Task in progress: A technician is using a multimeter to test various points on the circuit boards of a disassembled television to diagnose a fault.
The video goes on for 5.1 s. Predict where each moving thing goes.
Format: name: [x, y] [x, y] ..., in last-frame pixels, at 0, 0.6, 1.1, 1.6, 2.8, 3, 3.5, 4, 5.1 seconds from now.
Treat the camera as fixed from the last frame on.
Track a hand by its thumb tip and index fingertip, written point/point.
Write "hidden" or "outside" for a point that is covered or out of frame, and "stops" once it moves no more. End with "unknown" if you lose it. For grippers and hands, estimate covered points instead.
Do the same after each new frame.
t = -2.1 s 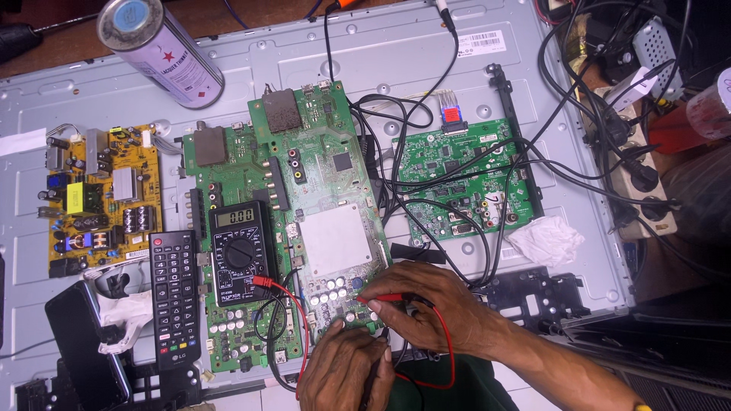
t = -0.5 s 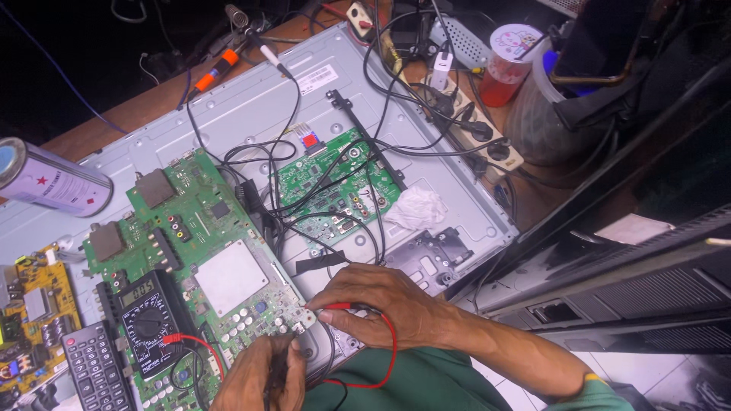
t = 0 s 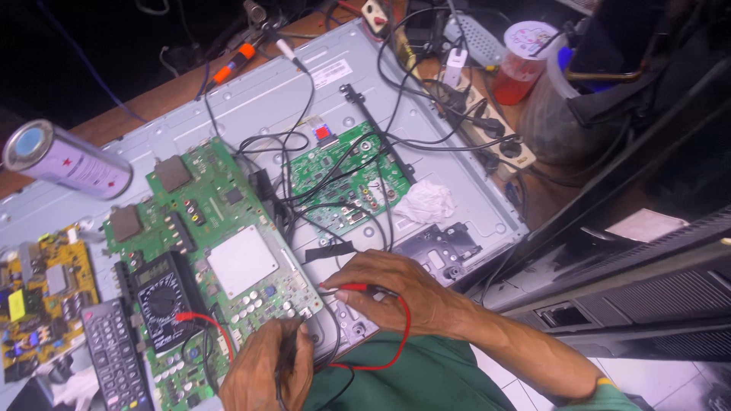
red multimeter probe: [353, 287] [292, 285] [275, 286] stops
black multimeter probe: [288, 348] [289, 367] [292, 356] stops
left hand: [298, 329]/[299, 328] [300, 343]/[297, 335] [297, 342]/[298, 336] stops
right hand: [339, 294]/[324, 286] [281, 294]/[271, 294] [265, 293]/[259, 295] [257, 299]/[256, 301] [262, 298]/[257, 301] [261, 298]/[258, 302] [260, 299]/[255, 299] stops

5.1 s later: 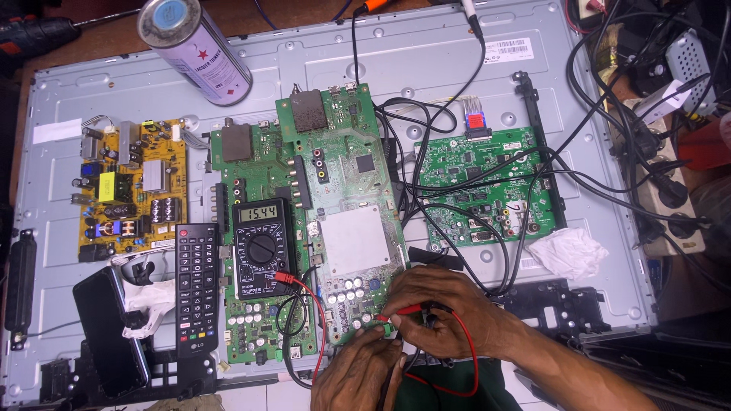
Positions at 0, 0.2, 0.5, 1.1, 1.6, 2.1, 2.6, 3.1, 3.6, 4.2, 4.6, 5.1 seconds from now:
black multimeter probe: [391, 370] [393, 367] [393, 367] [391, 369] [391, 369] [392, 369] [393, 369] [391, 369] [391, 369] [391, 368] [393, 364] [383, 353]
left hand: [402, 356]/[401, 349] [402, 355]/[400, 350] [400, 356]/[399, 349] [402, 356]/[401, 348] [401, 355]/[400, 348] [401, 355]/[400, 349] [401, 355]/[401, 350] [401, 354]/[401, 348] [402, 353]/[401, 349] [401, 353]/[400, 349] [399, 350]/[400, 348] [388, 347]/[390, 341]
right hand: [388, 317]/[383, 315] [388, 318]/[383, 316] [387, 318]/[383, 315] [389, 313]/[383, 312] [388, 313]/[382, 311] [390, 313]/[383, 312] [389, 312]/[384, 311] [390, 303]/[379, 298] [387, 305]/[378, 298] [389, 305]/[377, 298] [392, 304]/[379, 299] [396, 304]/[385, 303]

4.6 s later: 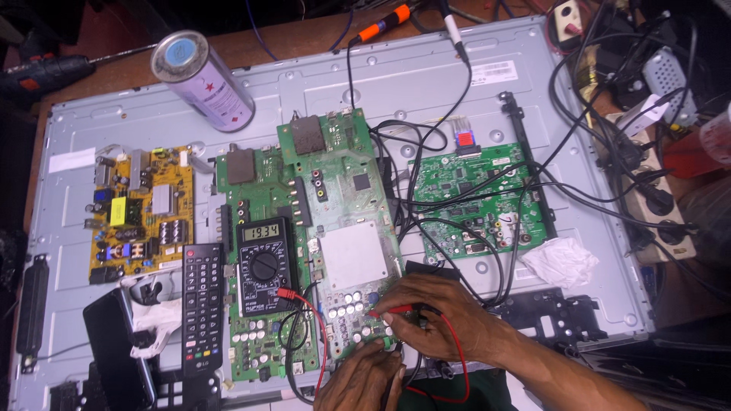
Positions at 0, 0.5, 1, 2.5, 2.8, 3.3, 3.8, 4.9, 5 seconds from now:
red multimeter probe: [397, 309] [400, 311] [404, 305] [401, 307] [401, 306] [407, 310] [403, 298] [380, 283] [380, 282]
right hand: [386, 315]/[374, 311] [390, 315]/[379, 315] [391, 312]/[381, 310] [388, 311]/[380, 312] [388, 313]/[382, 311] [391, 314]/[385, 313] [392, 301]/[382, 298] [375, 292]/[373, 291] [375, 293]/[373, 292]

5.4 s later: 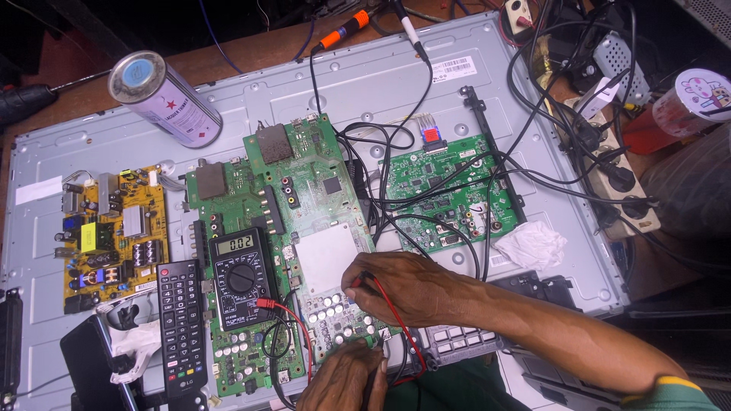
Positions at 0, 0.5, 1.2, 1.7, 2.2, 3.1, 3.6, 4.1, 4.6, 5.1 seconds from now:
red multimeter probe: [359, 281] [357, 279] [357, 281] [357, 282] [356, 282] [359, 284] [358, 285] [358, 291] [358, 297] [345, 315]
right hand: [355, 289]/[354, 290] [352, 292]/[351, 290] [352, 291]/[349, 289] [351, 292]/[348, 290] [351, 293]/[348, 291] [352, 293]/[350, 292] [352, 293]/[351, 294] [349, 298]/[350, 299] [351, 298]/[351, 304] [350, 310]/[346, 306]

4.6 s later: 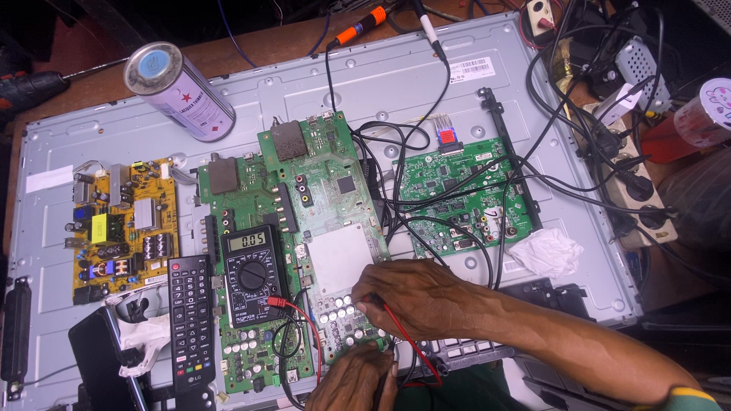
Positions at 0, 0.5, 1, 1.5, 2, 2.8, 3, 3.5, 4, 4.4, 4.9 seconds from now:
red multimeter probe: [373, 299] [358, 316] [370, 309] [386, 288] [388, 284] [385, 311] [384, 317] [380, 302] [382, 297] [384, 300] [392, 294]
black multimeter probe: [384, 378] [383, 380] [384, 379] [384, 376] [384, 378] [380, 390] [378, 397] [364, 394] [357, 377] [354, 383] [360, 380]
left hand: [389, 363]/[393, 360] [382, 368]/[385, 361] [387, 363]/[392, 361] [391, 364]/[392, 358] [389, 363]/[393, 359] [392, 368]/[390, 368] [388, 370]/[386, 372] [384, 368]/[379, 369] stops
right hand: [366, 300]/[366, 305] [363, 311]/[360, 307] [361, 304]/[364, 309] [377, 297]/[373, 294] [378, 294]/[374, 289] [367, 320]/[351, 309] [367, 326]/[351, 312] [365, 313]/[349, 301] [369, 309]/[351, 295] [371, 310]/[353, 297] [377, 305]/[359, 290]

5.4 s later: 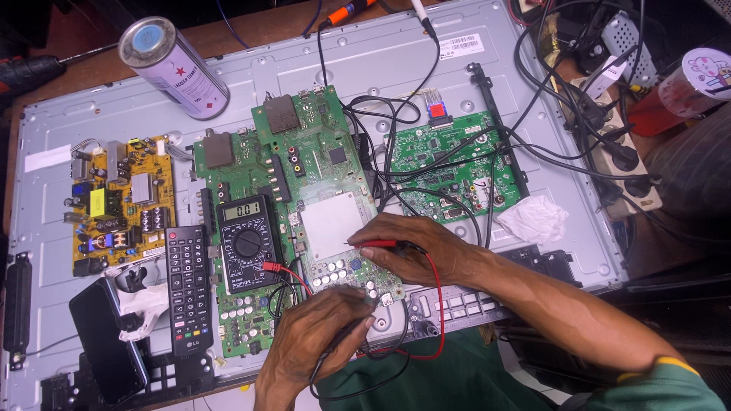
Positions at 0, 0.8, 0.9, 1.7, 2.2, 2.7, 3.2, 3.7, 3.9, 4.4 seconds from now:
red multimeter probe: [378, 243] [382, 226] [383, 232] [358, 265] [343, 246] [342, 244] stops
black multimeter probe: [347, 329] [300, 293] [294, 294] hidden hidden hidden hidden hidden hidden hidden
left hand: [368, 318]/[367, 313] [311, 276]/[313, 245] [306, 280]/[306, 248] [333, 360]/[302, 292] [324, 384]/[317, 295] [323, 383]/[318, 296] [307, 382]/[319, 311] [309, 377]/[316, 312] [306, 378]/[316, 312] [316, 391]/[315, 302]
right hand: [367, 254]/[351, 243] [384, 239]/[361, 220] [388, 247]/[363, 227] [363, 337]/[346, 276] [347, 317]/[327, 258] [344, 314]/[329, 256] [344, 314]/[328, 256] [343, 313]/[326, 255] stops

